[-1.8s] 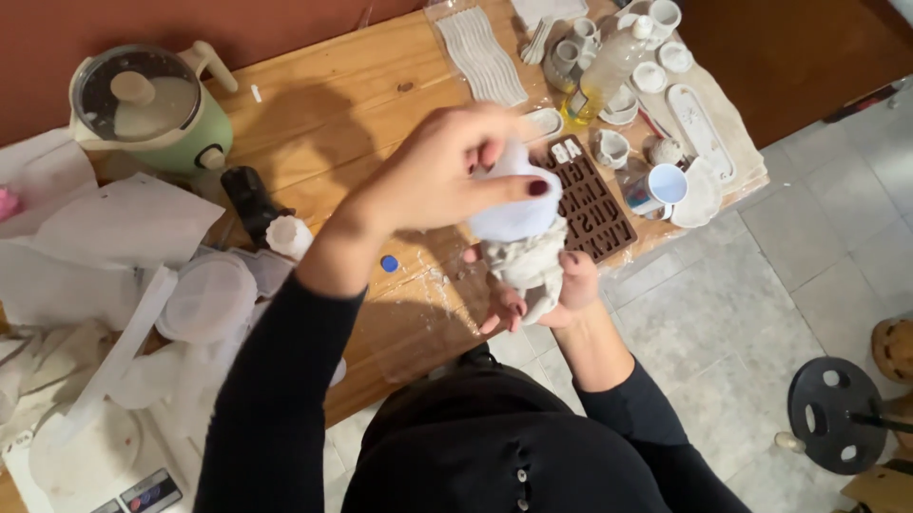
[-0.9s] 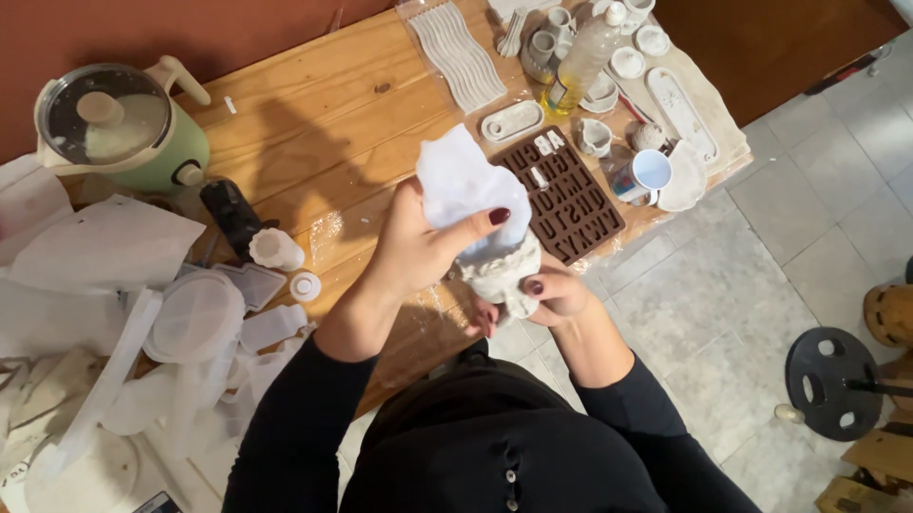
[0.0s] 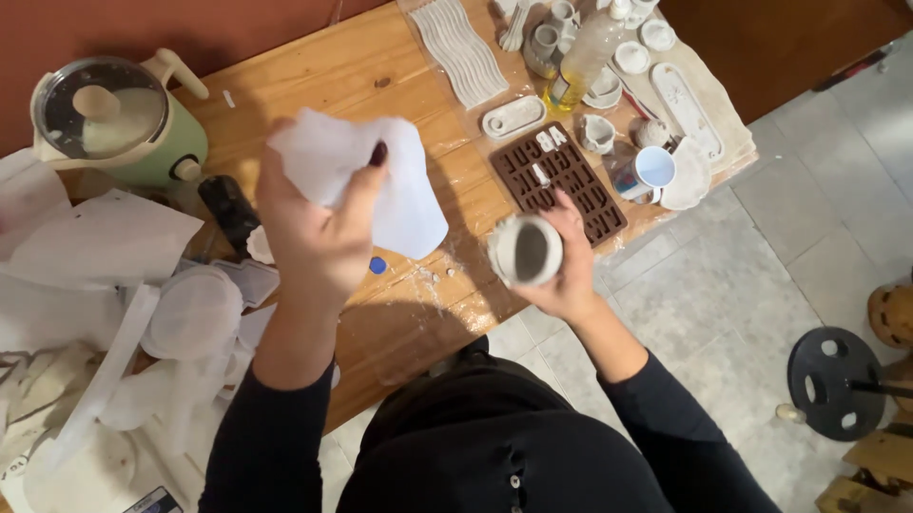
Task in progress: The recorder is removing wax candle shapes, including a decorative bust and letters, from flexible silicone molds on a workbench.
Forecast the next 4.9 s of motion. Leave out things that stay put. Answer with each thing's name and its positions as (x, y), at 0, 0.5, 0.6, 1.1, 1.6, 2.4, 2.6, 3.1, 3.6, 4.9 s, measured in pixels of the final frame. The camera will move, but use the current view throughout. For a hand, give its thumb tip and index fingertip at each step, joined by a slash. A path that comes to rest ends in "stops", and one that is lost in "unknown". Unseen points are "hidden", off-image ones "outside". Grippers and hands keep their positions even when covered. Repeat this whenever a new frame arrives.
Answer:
white decorative bust: (524, 251) (542, 229) (536, 216) (537, 210) (536, 210) (537, 210) (530, 228) (508, 201) (495, 199) (503, 209)
translucent silicone bust mold: (364, 178) (334, 313) (342, 321) (343, 329) (394, 314) stops
left hand: (368, 159)/(322, 125) (348, 299)/(302, 278) (355, 309)/(320, 290) (351, 316)/(322, 294) (536, 293)/(543, 265) (553, 303)/(557, 251) (544, 278)/(542, 173) (519, 234)/(497, 151) (510, 244)/(470, 147) (516, 243)/(473, 165)
right hand: (504, 279)/(543, 217) (555, 260)/(520, 184) (573, 214)/(506, 188) (602, 185)/(490, 172) (594, 192)/(501, 188) (588, 190)/(508, 182) (580, 189)/(492, 194) (531, 221)/(521, 188) (528, 256)/(515, 220) (513, 249)/(509, 213)

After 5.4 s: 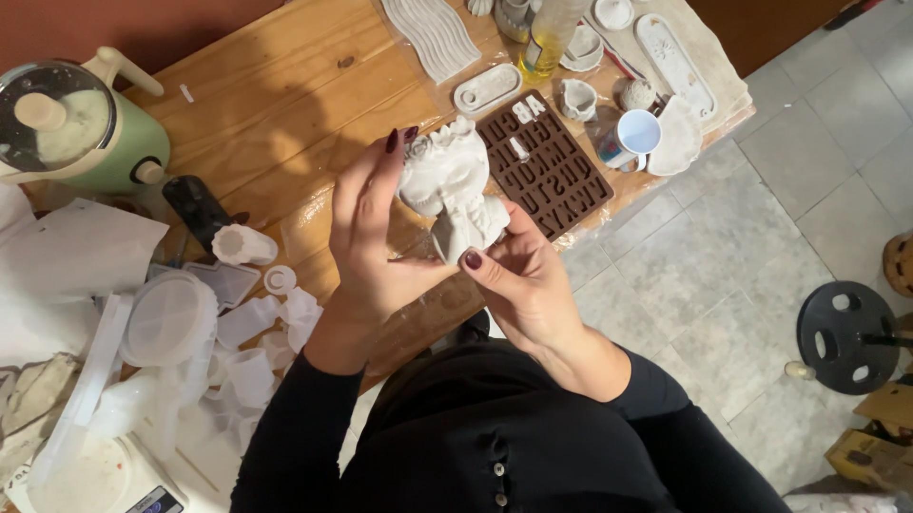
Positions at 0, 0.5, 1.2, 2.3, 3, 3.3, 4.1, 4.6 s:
white decorative bust: (451, 188) (462, 182) (415, 174) (407, 179) (410, 185) (408, 175) (444, 178) (444, 184)
left hand: (481, 228)/(395, 144) (483, 212)/(428, 136) (352, 180)/(431, 144) (355, 201)/(421, 139) (430, 220)/(384, 145) (434, 216)/(373, 135) (386, 190)/(427, 150) (391, 199)/(431, 159)
right hand: (470, 257)/(470, 198) (462, 256)/(484, 178) (429, 243)/(474, 191) (500, 266)/(523, 252) (450, 295)/(452, 179) (466, 310)/(458, 200) (471, 219)/(495, 155) (489, 233)/(497, 187)

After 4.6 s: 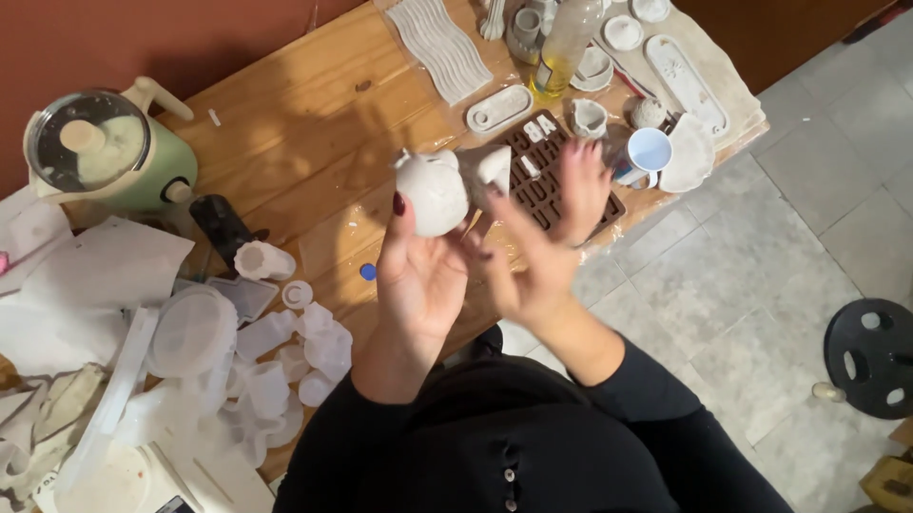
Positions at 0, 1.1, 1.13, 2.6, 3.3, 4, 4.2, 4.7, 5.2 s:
white decorative bust: (445, 190) (452, 207) (453, 207) (448, 203) (446, 196) (457, 186) (456, 178) (462, 259) (478, 263)
left hand: (393, 203)/(434, 165) (441, 266)/(410, 188) (443, 268)/(409, 188) (443, 265)/(399, 182) (395, 219)/(429, 167) (384, 84)/(507, 62) (392, 69)/(510, 54) (476, 269)/(477, 238) (484, 298)/(479, 248)
right hand: (488, 237)/(495, 192) (497, 223)/(532, 173) (497, 223)/(532, 173) (538, 217)/(569, 169) (520, 274)/(541, 202) (452, 247)/(498, 204) (452, 241)/(502, 193) (459, 305)/(486, 252) (485, 292)/(486, 238)

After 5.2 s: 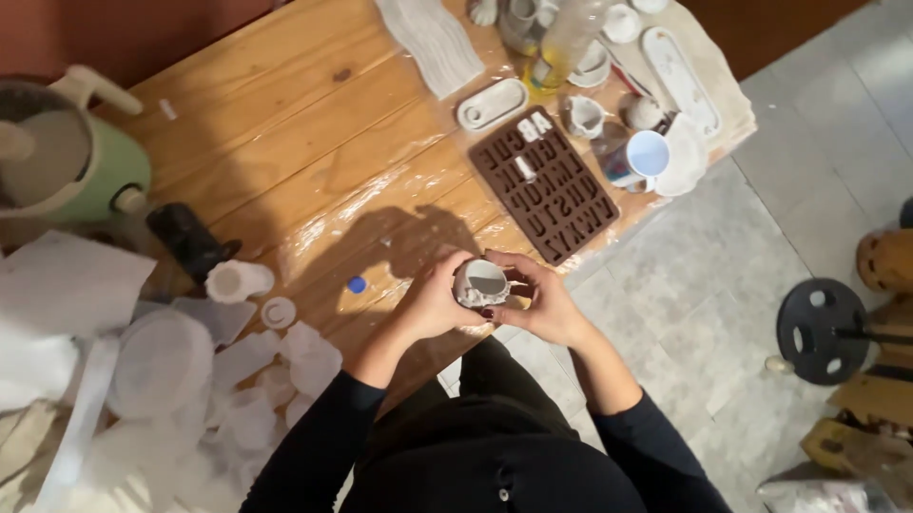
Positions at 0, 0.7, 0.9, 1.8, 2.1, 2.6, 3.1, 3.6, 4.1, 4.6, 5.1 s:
white decorative bust: (481, 284) (699, 68) (700, 35) (649, 70) (615, 76) stops
translucent silicone bust mold: (311, 359) (311, 359) (311, 359) (311, 359) (311, 359) (311, 359) (332, 323) (417, 259) (422, 263) (431, 262) (449, 273)
left hand: (486, 317)/(477, 263) (589, 209)/(577, 181) (567, 221)/(559, 202) (562, 248)/(554, 234) (555, 289)/(540, 278) (394, 366)/(374, 355) (333, 348)/(316, 340) (403, 284)/(387, 277) (418, 259)/(426, 235) (417, 263)/(414, 229) (418, 267)/(396, 261)
right hand: (490, 315)/(488, 256) (686, 87)/(683, 52) (691, 57)/(683, 23) (656, 98)/(630, 60) (654, 86)/(637, 32) (478, 230)/(455, 207) (364, 308)/(349, 289) (457, 260)/(445, 255) (443, 303)/(461, 277) (458, 296)/(469, 288) (474, 284)/(489, 288)

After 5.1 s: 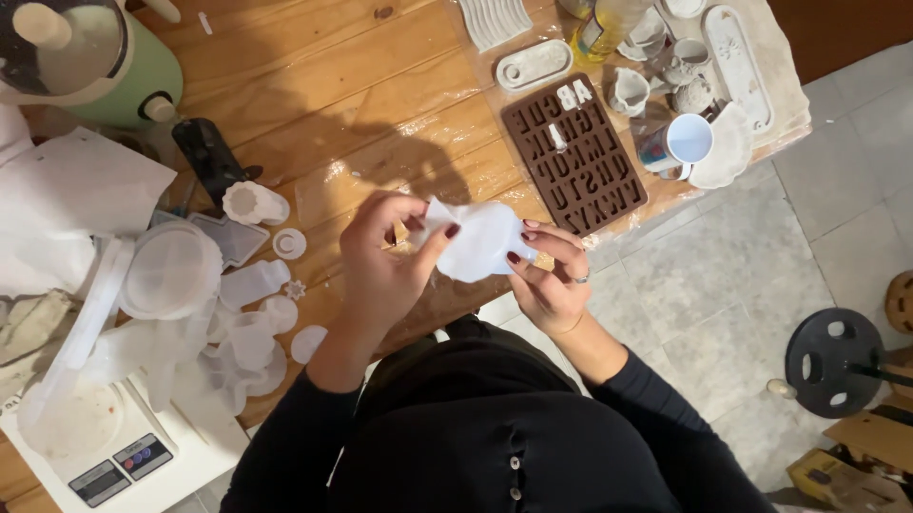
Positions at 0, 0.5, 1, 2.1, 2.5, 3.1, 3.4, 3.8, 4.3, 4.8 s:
translucent silicone bust mold: (478, 239) (474, 237) (487, 255) (287, 267) (188, 273) (188, 273) (188, 273) (188, 273) (188, 273) hidden
blue bottle cap: (385, 228) (385, 228) (385, 228) (385, 228) (385, 228) (393, 231) (398, 233) (467, 237) (656, 66) outside
left hand: (448, 226)/(425, 215) (407, 207)/(395, 219) (512, 262)/(506, 206) (241, 307)/(164, 272) (399, 329)/(380, 308) (395, 243)/(396, 222) (402, 241)/(396, 223) (455, 254)/(448, 228) (432, 300)/(426, 286) (474, 291)/(469, 282)
right hand: (503, 256)/(518, 263) (528, 253)/(546, 263) (516, 221)/(514, 210) (510, 264)/(496, 251) (576, 274)/(569, 266) (500, 261)/(497, 252) (498, 264)/(494, 256) (466, 247)/(463, 237) (656, 81)/(662, 68) outside

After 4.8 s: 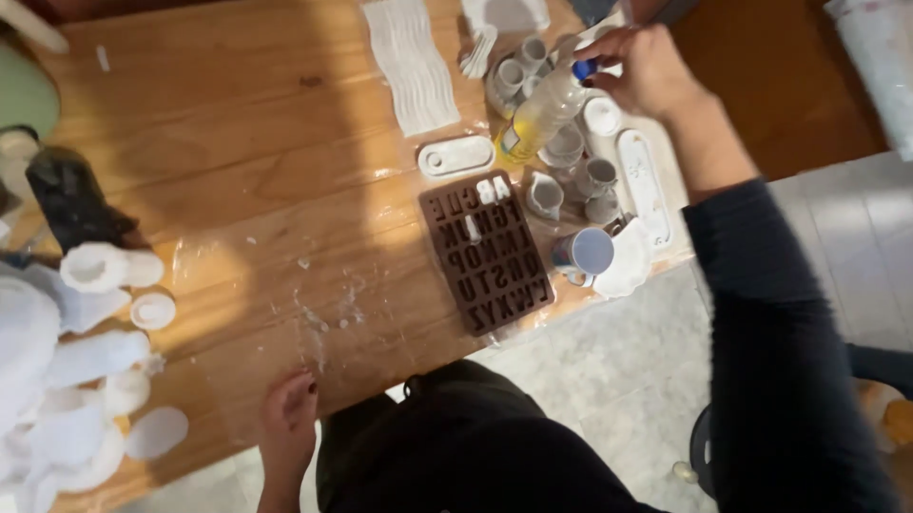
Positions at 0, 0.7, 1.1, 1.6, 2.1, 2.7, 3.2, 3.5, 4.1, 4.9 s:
brown silicone alphabet mold: (486, 254) (486, 254) (491, 261) (499, 256) (494, 271) (488, 271) (485, 270) (483, 273) (467, 272) (452, 274)
white wax letter I: (472, 229) (472, 229) (472, 229) (479, 239) (472, 250) (473, 264) (471, 263) (468, 265) (456, 263) (462, 254)
left hand: (311, 387)/(307, 376) (385, 383)/(382, 369) (483, 320)/(472, 293) (482, 273)/(476, 254) (449, 258)/(436, 263) (470, 269)/(456, 254) (464, 269)/(458, 257) (456, 258)/(448, 251) (439, 260)/(439, 256) (421, 262)/(419, 256)
right hand: (593, 77)/(583, 49) (512, 253)/(517, 231) (526, 237)/(533, 217) (525, 226)/(526, 221) (524, 213)/(514, 218) (500, 253)/(493, 239) (499, 245)/(496, 234) (493, 254)/(491, 238) (464, 281)/(468, 253) (458, 266)/(459, 256)

